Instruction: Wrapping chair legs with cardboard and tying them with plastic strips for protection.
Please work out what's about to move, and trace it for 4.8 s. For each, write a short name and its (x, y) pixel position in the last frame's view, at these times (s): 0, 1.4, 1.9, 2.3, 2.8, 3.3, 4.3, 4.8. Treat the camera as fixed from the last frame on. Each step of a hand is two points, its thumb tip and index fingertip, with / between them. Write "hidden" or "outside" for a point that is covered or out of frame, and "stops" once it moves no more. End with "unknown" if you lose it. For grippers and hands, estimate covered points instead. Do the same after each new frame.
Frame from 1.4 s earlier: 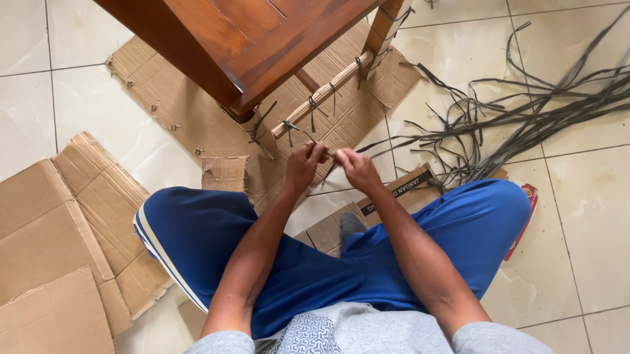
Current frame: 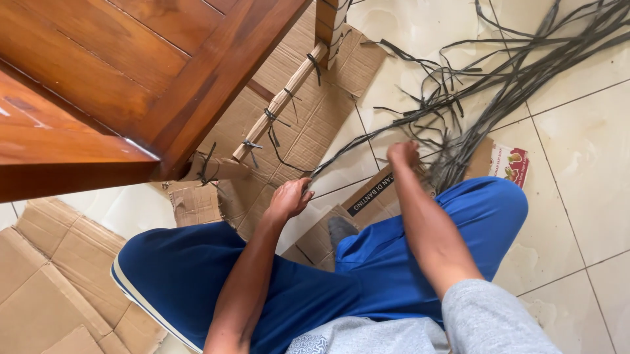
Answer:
black plastic tying strip: (340, 153) (324, 174) (334, 171) (331, 180) (312, 166) (302, 157) (264, 170) (222, 148)
left hand: (309, 194)/(310, 181) (306, 193)/(307, 185) (328, 188)/(329, 186) (321, 196)/(320, 197) (312, 166)/(314, 165) (273, 152)/(277, 155) (240, 180)/(243, 180) (178, 157)/(171, 151)
right hand: (397, 147)/(405, 147) (335, 159)/(339, 152) (338, 153)/(339, 145) (350, 140)/(351, 137) (315, 168)/(316, 165) (325, 159)/(330, 160) (284, 161)/(287, 166) (240, 120)/(242, 123)

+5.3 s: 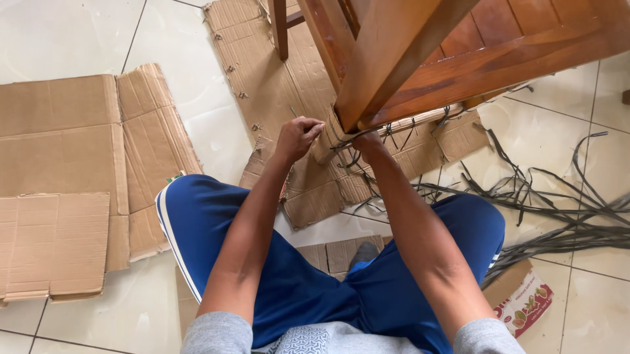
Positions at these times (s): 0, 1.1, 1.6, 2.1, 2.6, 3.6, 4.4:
black plastic tying strip: (340, 141) (325, 169) (328, 177) (333, 168) (328, 170) (326, 159) (328, 159)
left hand: (322, 128)/(325, 124) (321, 162)/(319, 160) (329, 171)/(330, 171) (329, 172)/(328, 170) (324, 172)/(324, 167) (318, 145)/(323, 151) (328, 154)/(326, 153)
right hand: (353, 122)/(356, 131) (336, 173)/(332, 169) (326, 187)/(325, 181) (346, 164)/(346, 159) (326, 164)/(328, 160) (329, 164)/(329, 165) (331, 168)/(328, 168)

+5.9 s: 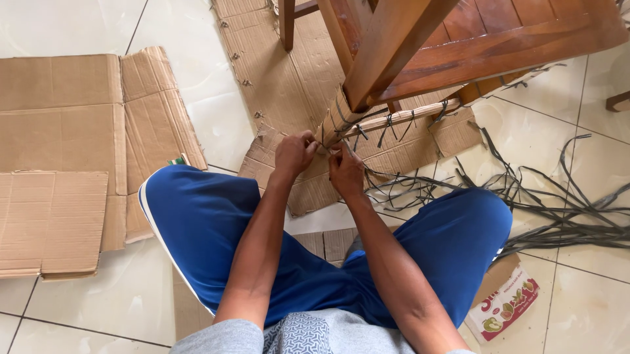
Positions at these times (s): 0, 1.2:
left hand: (315, 145)/(313, 146) (313, 136)/(320, 133)

